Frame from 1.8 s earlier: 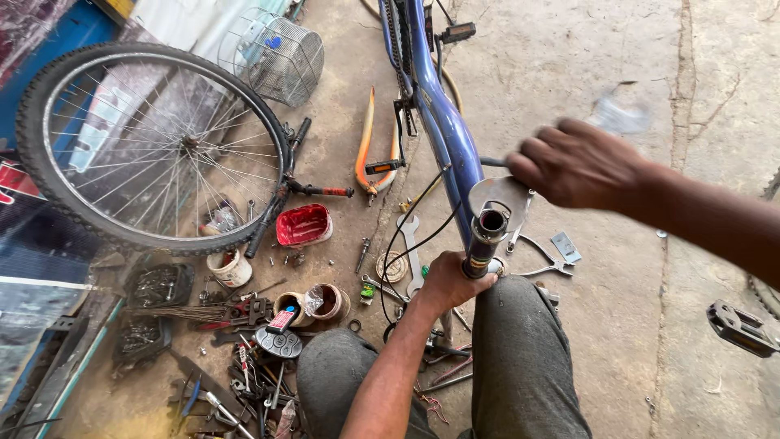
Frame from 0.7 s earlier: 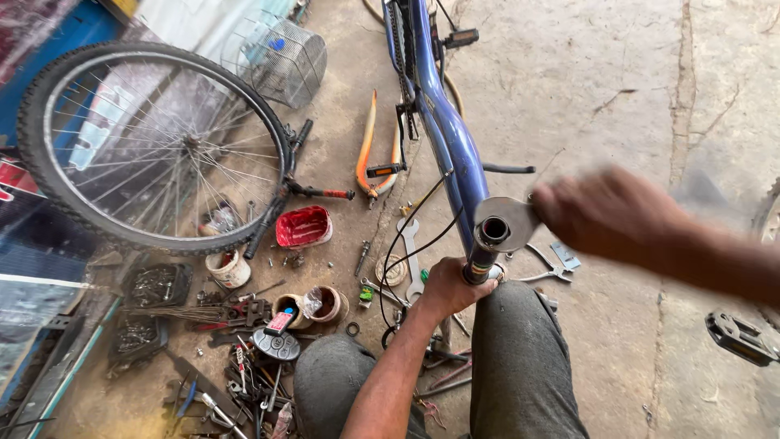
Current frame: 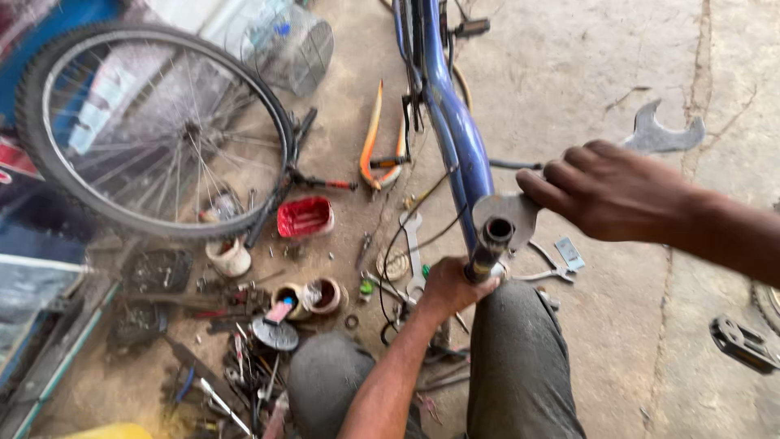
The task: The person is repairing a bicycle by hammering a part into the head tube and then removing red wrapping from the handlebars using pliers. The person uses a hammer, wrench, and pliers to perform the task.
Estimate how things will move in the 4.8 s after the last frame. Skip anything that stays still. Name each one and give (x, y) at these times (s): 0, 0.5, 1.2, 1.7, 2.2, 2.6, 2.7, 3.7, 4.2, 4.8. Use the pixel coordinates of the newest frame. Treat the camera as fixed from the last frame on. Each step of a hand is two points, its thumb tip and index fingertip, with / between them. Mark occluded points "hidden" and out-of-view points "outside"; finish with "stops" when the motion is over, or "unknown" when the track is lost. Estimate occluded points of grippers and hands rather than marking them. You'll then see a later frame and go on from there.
large flat double-ended wrench: (587, 174) (642, 250) (633, 263) (576, 169) (633, 248) (592, 188) (572, 165) (604, 224) (571, 309) (571, 309)
left hand: (497, 280)/(485, 271) (498, 282)/(489, 274) (500, 281)/(489, 271) (500, 284)/(491, 272) (504, 278)/(489, 270) (505, 286)/(493, 275) (505, 285)/(492, 274) (504, 284)/(490, 270) (479, 282)/(468, 276) (470, 268)/(461, 265)
right hand: (549, 196)/(520, 169) (591, 250)/(582, 231) (588, 243)/(550, 195) (538, 184)/(518, 165) (563, 250)/(580, 217) (554, 192)/(550, 184) (537, 184)/(531, 176) (561, 237)/(563, 207) (550, 273)/(537, 239) (483, 268)/(479, 262)

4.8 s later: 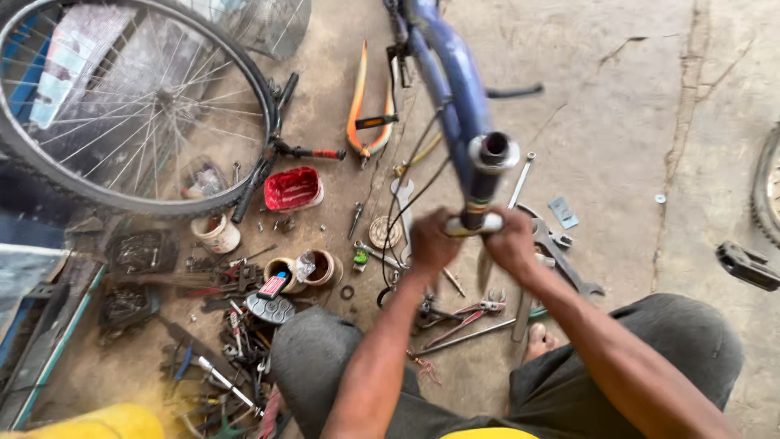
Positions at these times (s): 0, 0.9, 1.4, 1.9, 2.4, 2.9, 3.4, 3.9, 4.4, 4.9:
large flat double-ended wrench: (563, 262) (563, 262) (563, 262) (561, 257) (561, 148) (555, 103) (596, 156) (555, 120) (549, 105) (584, 132)
blue bicycle frame with fork: (455, 76) (454, 95) (451, 99) (448, 73) (456, 84) (455, 82) (444, 81) (454, 84) (450, 80) (444, 76)
left hand: (463, 231)/(454, 228) (461, 227)/(454, 218) (492, 244)/(476, 228) (491, 230)/(477, 223) (498, 235)/(484, 225) (494, 237)/(477, 229) (495, 225)/(475, 223) (497, 236)/(480, 228) (498, 231)/(476, 227) (496, 230)/(473, 228)
right hand: (476, 231)/(473, 225) (468, 225)/(470, 214) (602, 208)/(594, 181) (560, 264)/(569, 258) (550, 129)/(536, 124) (532, 112)/(519, 92) (552, 174)/(595, 160) (529, 116)/(523, 105) (527, 141)/(533, 108) (548, 165)/(557, 118)

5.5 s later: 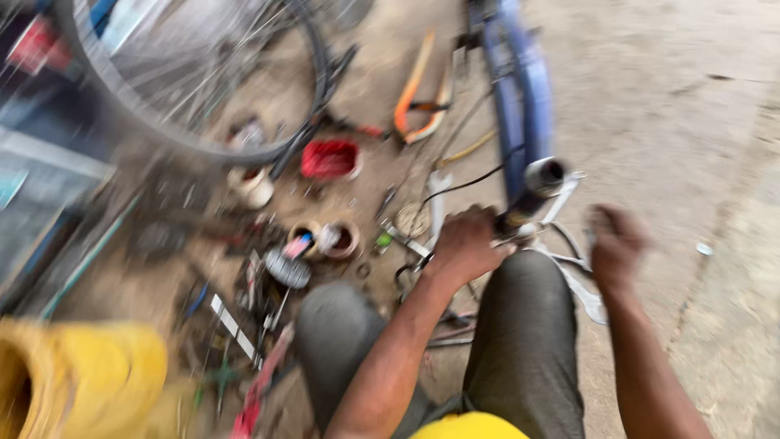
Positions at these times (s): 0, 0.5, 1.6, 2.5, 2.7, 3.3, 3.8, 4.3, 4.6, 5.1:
blue bicycle frame with fork: (524, 85) hidden (599, 73) stops
red-wrapped handlebar with stem: hidden outside (168, 381) outside outside outside outside outside outside outside
left hand: (512, 248)/(498, 218) (287, 372)/(278, 362) (213, 394)/(205, 389) outside outside (710, 331)/(757, 268) (732, 314)/(725, 306) outside/(772, 280) outside/(777, 286) outside
right hand: (596, 213)/(596, 208) (303, 374)/(299, 369) (345, 390)/(345, 378) outside outside outside (761, 401)/outside (757, 436)/(736, 425) (743, 429)/(743, 427) (746, 410)/(755, 411)

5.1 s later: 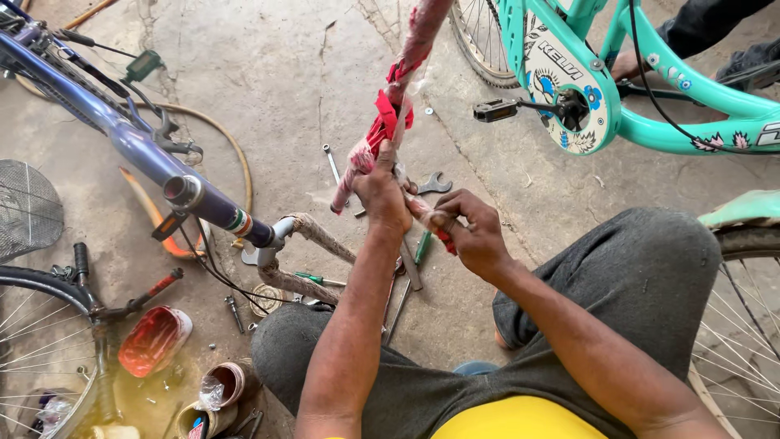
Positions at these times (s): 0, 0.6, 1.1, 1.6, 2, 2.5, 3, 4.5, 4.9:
red-wrapped handlebar with stem: (381, 146) (396, 153) (367, 147) (430, 152) (434, 201) (382, 169) (382, 185) (393, 175) (389, 174)
left hand: (383, 139)/(387, 146) (400, 151)/(402, 158) (360, 138)/(376, 134) (433, 163)/(409, 169) (436, 180)/(444, 191) (392, 149)/(394, 165) (389, 163)/(388, 173) (404, 161)/(400, 175) (401, 156)/(397, 170)
right hand: (433, 214)/(435, 209) (445, 302)/(437, 302) (475, 189)/(470, 180) (462, 208)/(469, 218) (494, 239)/(499, 226) (450, 193)/(464, 166) (445, 175)/(444, 183) (453, 196)/(465, 179) (461, 158)/(467, 163)

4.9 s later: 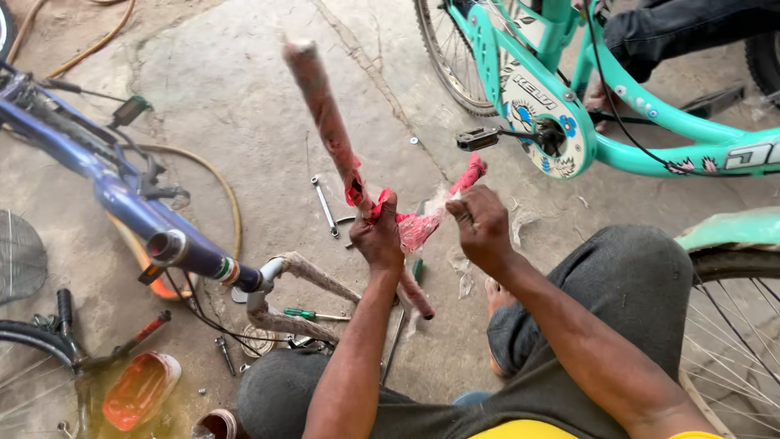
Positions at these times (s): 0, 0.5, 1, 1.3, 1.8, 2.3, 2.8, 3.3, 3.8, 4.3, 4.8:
red-wrapped handlebar with stem: (380, 213) (378, 214) (372, 202) (392, 209) (386, 204) (391, 218) (425, 207) (368, 163) (371, 177) (392, 202) (384, 213)
long strip of clear plastic wrap: hidden hidden hidden hidden hidden hidden hidden hidden (495, 263) (464, 230) (514, 223)
left hand: (391, 194)/(388, 209) (380, 192)/(383, 204) (379, 190)/(380, 198) (412, 199)/(407, 209) (397, 193)/(393, 201) (390, 194)/(408, 208) (443, 203)/(437, 206) (347, 156)/(369, 148) (388, 183)/(393, 159) (400, 195)/(406, 187) (388, 200)/(398, 197)
right hand: (450, 198)/(457, 202) (437, 216)/(441, 198) (510, 190)/(518, 163) (460, 236)/(446, 199) (432, 294)/(429, 289) (502, 173)/(500, 177) (520, 138)/(533, 114) (444, 284)/(449, 267) (506, 293)/(485, 287) (457, 222)/(456, 228) (536, 238)/(537, 236)

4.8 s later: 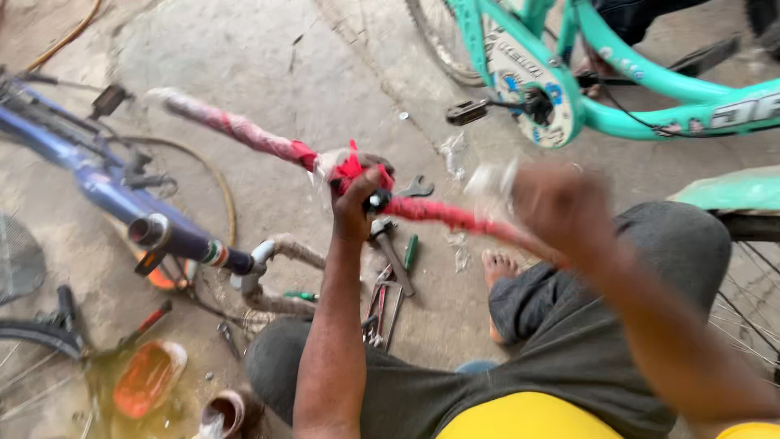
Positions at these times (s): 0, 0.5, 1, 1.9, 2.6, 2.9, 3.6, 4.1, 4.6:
red-wrapped handlebar with stem: (366, 189) (354, 206) (345, 186) (363, 170) (323, 167) (344, 166) (370, 186) (354, 177) (357, 179)
long strip of clear plastic wrap: (500, 189) (571, 108) (505, 260) (548, 256) (540, 200) (511, 148) (485, 204) (481, 250) (448, 301)
left hand: (369, 175)/(379, 172) (353, 193)/(364, 184) (330, 170)/(356, 163) (358, 151)/(373, 144) (306, 153)/(329, 136) (323, 160)/(342, 139) (403, 203)/(410, 209) (396, 190)/(400, 197) (401, 194)/(404, 198)
right hand: (522, 202)/(523, 200) (537, 165)/(530, 154) (520, 285)/(504, 273) (549, 259)/(535, 246) (554, 169)/(567, 151) (520, 115)/(535, 98) (439, 240)/(430, 229) (511, 231)/(496, 208) (487, 295)/(475, 291)

